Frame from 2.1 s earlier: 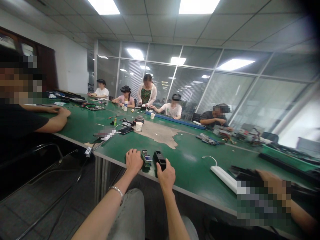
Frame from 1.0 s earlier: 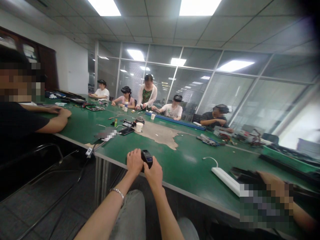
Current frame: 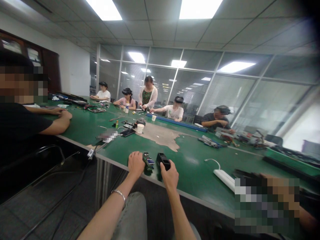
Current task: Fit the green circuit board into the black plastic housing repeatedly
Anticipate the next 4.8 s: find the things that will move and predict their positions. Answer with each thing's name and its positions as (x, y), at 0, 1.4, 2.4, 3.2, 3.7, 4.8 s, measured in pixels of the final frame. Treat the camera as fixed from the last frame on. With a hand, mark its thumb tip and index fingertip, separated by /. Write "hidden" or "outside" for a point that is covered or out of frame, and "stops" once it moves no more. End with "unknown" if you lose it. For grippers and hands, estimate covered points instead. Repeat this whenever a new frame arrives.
black plastic housing: (163, 162) (155, 159) (153, 155) (151, 155) (148, 158) (162, 157)
left hand: (142, 157)/(143, 158) (141, 157)/(143, 155) (139, 158)/(141, 156) (140, 157)/(143, 155) (139, 157)/(140, 151) (140, 157)/(141, 152)
right hand: (163, 163)/(170, 161) (156, 162)/(161, 159) (154, 157)/(159, 154) (152, 157)/(156, 153) (148, 161)/(152, 157) (162, 158)/(168, 155)

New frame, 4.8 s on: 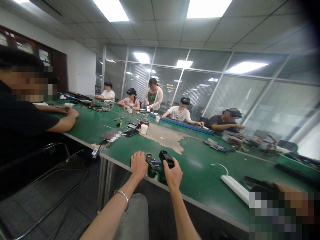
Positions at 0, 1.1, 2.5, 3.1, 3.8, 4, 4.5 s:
black plastic housing: (166, 159) (160, 158) (154, 161) (158, 155) (165, 164) (164, 164) (161, 156)
right hand: (167, 160)/(173, 157) (160, 162)/(165, 158) (154, 165)/(159, 161) (161, 160)/(164, 157) (166, 167)/(173, 163) (166, 168)/(171, 164) (164, 160)/(168, 157)

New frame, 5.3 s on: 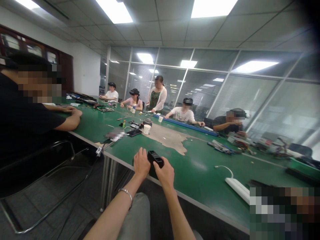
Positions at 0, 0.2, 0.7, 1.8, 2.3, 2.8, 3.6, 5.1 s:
black plastic housing: (155, 160) (155, 161) (155, 162) (157, 156) (167, 162) (165, 162) (157, 157) (158, 154)
left hand: (145, 157)/(145, 150) (145, 156)/(145, 150) (146, 157)/(148, 158) (146, 157)/(145, 150) (146, 157)/(146, 151) (146, 157)/(147, 156) (145, 158)/(148, 157) (146, 158)/(147, 151)
right hand: (156, 162)/(161, 157) (155, 164)/(159, 158) (155, 165)/(161, 159) (159, 158)/(162, 156) (167, 163)/(175, 161) (166, 165)/(172, 161) (158, 159)/(162, 156) (159, 158)/(164, 154)

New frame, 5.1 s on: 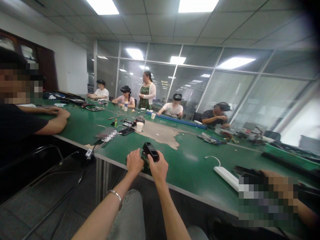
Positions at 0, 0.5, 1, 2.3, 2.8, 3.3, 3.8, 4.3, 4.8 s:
black plastic housing: (150, 151) (161, 159) (158, 152) (156, 148) (160, 160) (156, 151) (150, 155) (149, 157) (156, 150)
left hand: (140, 156)/(140, 149) (149, 167)/(140, 145) (152, 169)/(142, 147) (151, 170)/(142, 147) (152, 171)/(146, 153) (153, 172)/(144, 149) (149, 170)/(143, 151) (148, 170)/(143, 151) (151, 170)/(144, 151)
right hand: (151, 155)/(157, 150) (160, 162)/(169, 157) (159, 156)/(163, 152) (156, 152)/(160, 150) (160, 163)/(168, 158) (158, 154)/(161, 153) (149, 157)/(154, 156) (147, 160)/(157, 156) (156, 154)/(161, 152)

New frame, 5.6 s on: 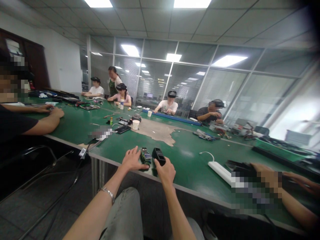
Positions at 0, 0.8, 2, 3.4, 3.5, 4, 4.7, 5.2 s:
black plastic housing: (158, 157) (147, 151) (153, 147) (155, 153) (153, 152) (149, 152) (147, 157) (147, 157)
right hand: (157, 160)/(163, 158) (146, 154)/(152, 152) (152, 152)/(158, 148) (157, 157)/(161, 155) (154, 156)/(158, 154) (149, 155)/(154, 153) (146, 161)/(154, 156) (147, 160)/(152, 157)

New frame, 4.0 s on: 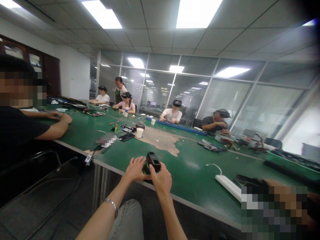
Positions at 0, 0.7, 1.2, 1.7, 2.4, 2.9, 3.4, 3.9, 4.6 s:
black plastic housing: (153, 161) (151, 167) (151, 167) (163, 160) (164, 170) (164, 164) (154, 162) (151, 166) (162, 157)
left hand: (150, 177)/(147, 159) (148, 178)/(145, 156) (149, 178)/(145, 157) (152, 180)/(146, 157) (152, 180)/(146, 157) (153, 180)/(146, 158) (151, 178)/(147, 158) (149, 178)/(145, 154) (152, 179)/(144, 153)
right hand: (153, 165)/(159, 163) (150, 171)/(158, 166) (151, 170)/(156, 167) (163, 164)/(169, 162) (164, 174)/(174, 171) (166, 167)/(170, 167) (155, 164)/(162, 162) (151, 171)/(157, 167) (163, 162)/(167, 160)

